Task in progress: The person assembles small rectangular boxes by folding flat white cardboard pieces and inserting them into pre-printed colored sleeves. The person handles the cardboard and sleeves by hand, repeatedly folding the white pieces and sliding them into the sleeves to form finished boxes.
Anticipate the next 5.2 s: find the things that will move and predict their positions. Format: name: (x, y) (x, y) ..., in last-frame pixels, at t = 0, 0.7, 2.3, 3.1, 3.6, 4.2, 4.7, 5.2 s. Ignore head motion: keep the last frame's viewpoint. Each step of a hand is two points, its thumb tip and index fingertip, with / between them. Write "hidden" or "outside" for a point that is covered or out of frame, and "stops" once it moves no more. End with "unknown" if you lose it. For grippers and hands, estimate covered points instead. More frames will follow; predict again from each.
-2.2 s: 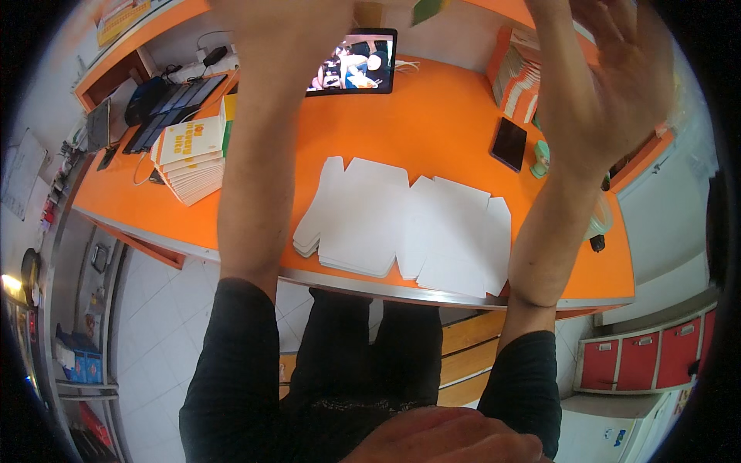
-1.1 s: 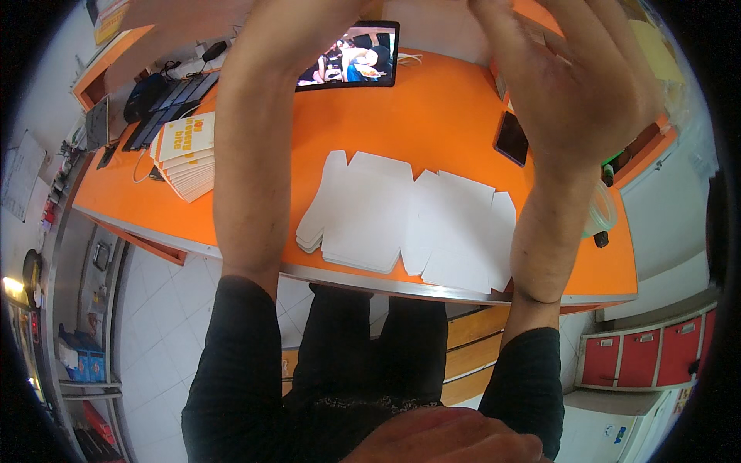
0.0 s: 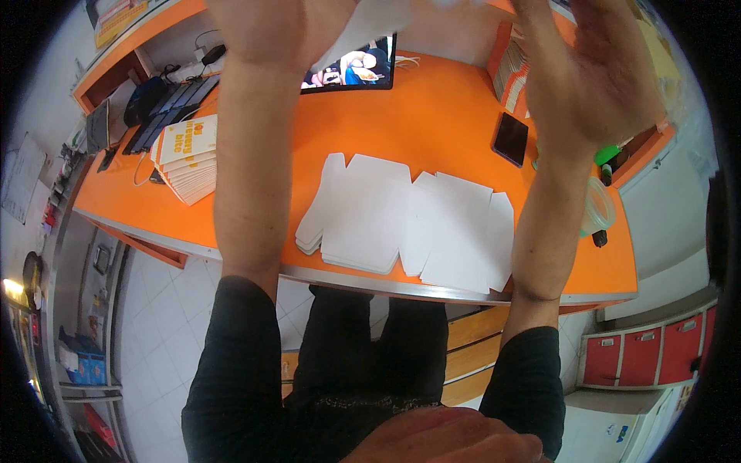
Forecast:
printed cardboard burger box: (376, 17) (409, 50) (496, 52) (443, 56) (417, 107) (397, 71) (398, 31) (430, 30)

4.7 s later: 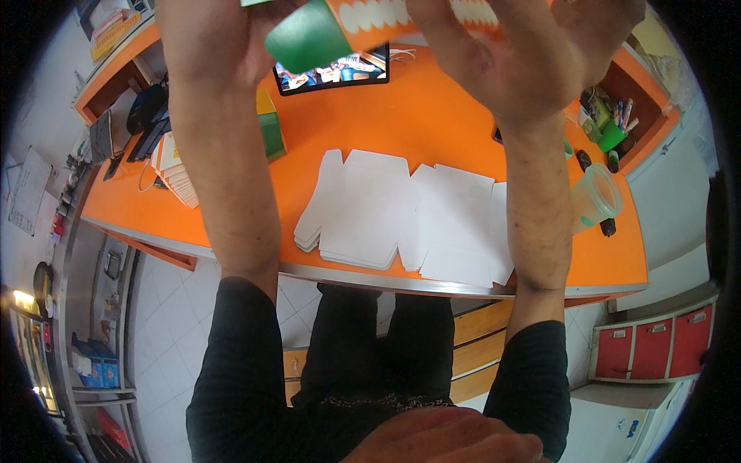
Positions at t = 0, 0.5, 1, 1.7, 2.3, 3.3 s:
printed cardboard burger box: (365, 21) (402, 16) (296, 19) (149, 72) (386, 22) hidden

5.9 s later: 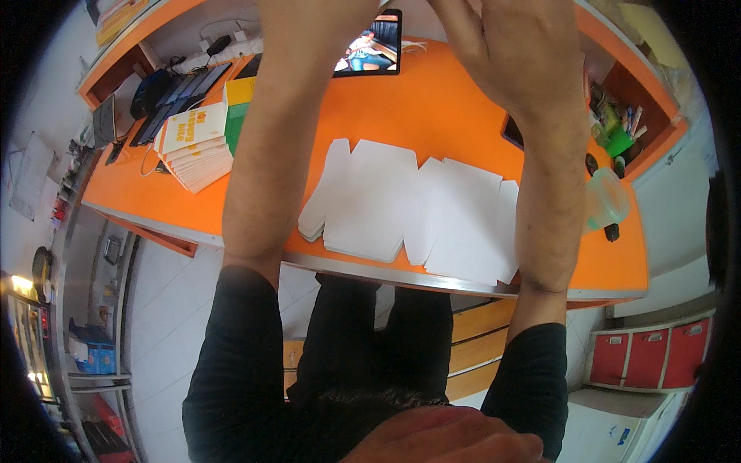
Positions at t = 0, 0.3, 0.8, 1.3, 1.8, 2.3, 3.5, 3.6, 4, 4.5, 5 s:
printed cardboard burger box: hidden outside outside (252, 48) (244, 120) (251, 122) (259, 139) (259, 138) (250, 138) (257, 139) (240, 127)
stack of nested printed boxes: (201, 155) (201, 155) (201, 155) (201, 155) (221, 160) (232, 159) (245, 174) (244, 171) (241, 167) (247, 167) (228, 159)
left hand: outside outside outside (188, 69)/(186, 76) (220, 145)/(201, 106) (243, 157)/(223, 103) (255, 185)/(234, 134) (251, 174)/(235, 130) (217, 133)/(213, 110) (246, 183)/(234, 129) (231, 168)/(207, 109)

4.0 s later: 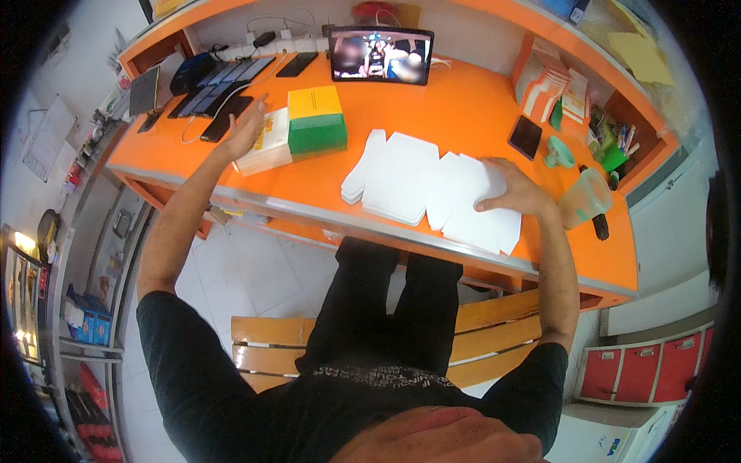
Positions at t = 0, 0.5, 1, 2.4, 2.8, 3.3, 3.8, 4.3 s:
printed cardboard burger box: (294, 123) (301, 124) (286, 112) (285, 100) stops
stack of nested printed boxes: (287, 144) (292, 144) (276, 135) (281, 118) stops
printed cardboard burger box blank: (435, 188) (437, 188) (444, 191) outside outside (434, 15) (398, 26) (415, 2)
left hand: (270, 112)/(264, 93) (289, 159)/(282, 112) (276, 144)/(258, 92) outside (517, 16)/outside (479, 2)/outside outside (485, 11)/outside
right hand: (479, 211)/(485, 161) (481, 210)/(487, 161) (494, 180)/(497, 157) (569, 28)/(571, 9) (554, 17)/(558, 5) (543, 25)/(547, 15) (508, 22)/(516, 6) (521, 8)/outside

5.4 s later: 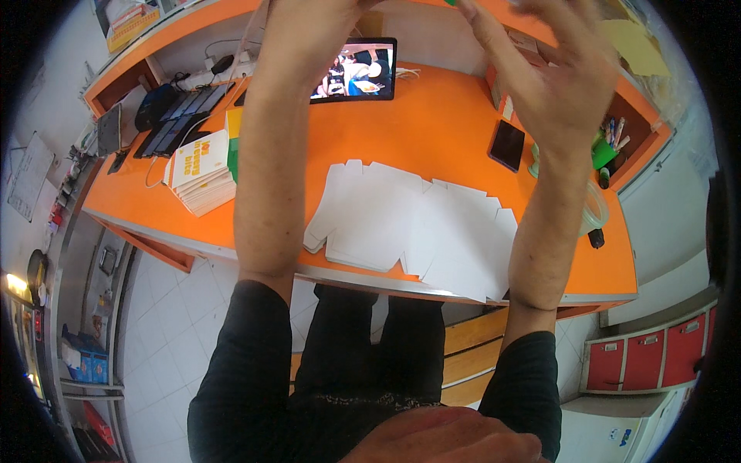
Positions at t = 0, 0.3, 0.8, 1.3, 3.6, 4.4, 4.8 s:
printed cardboard burger box blank: (446, 3) (457, 13) (192, 26) (185, 65) (462, 29) (517, 28) (466, 33)
left hand: outside outside (458, 4)/outside (442, 9)/outside outside (522, 23)/(564, 6) outside
right hand: (479, 7)/outside (473, 17)/(494, 8) outside (476, 6)/outside (527, 4)/outside (550, 29)/outside (498, 77)/outside

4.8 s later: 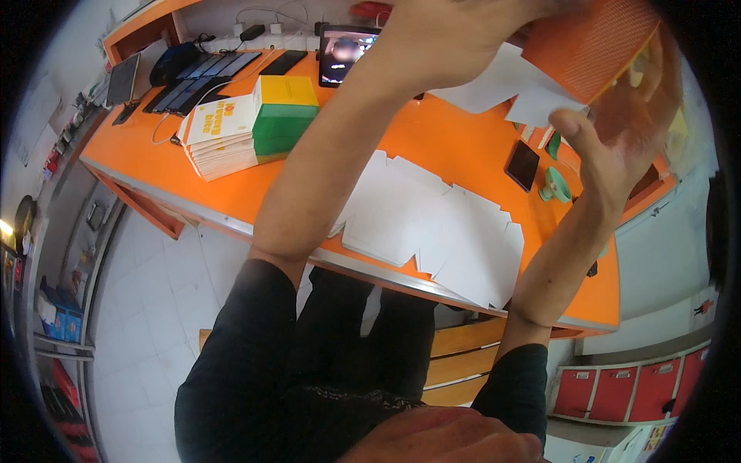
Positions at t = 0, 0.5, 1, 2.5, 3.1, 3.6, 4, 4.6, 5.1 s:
printed cardboard burger box blank: (550, 64) (598, 62) (573, 52) (500, 107) (487, 98) (459, 66) (495, 41) (523, 63) (564, 65)
left hand: outside (585, 2)/outside outside (551, 32)/outside (553, 35)/outside (551, 23)/outside (547, 21)/outside outside outside

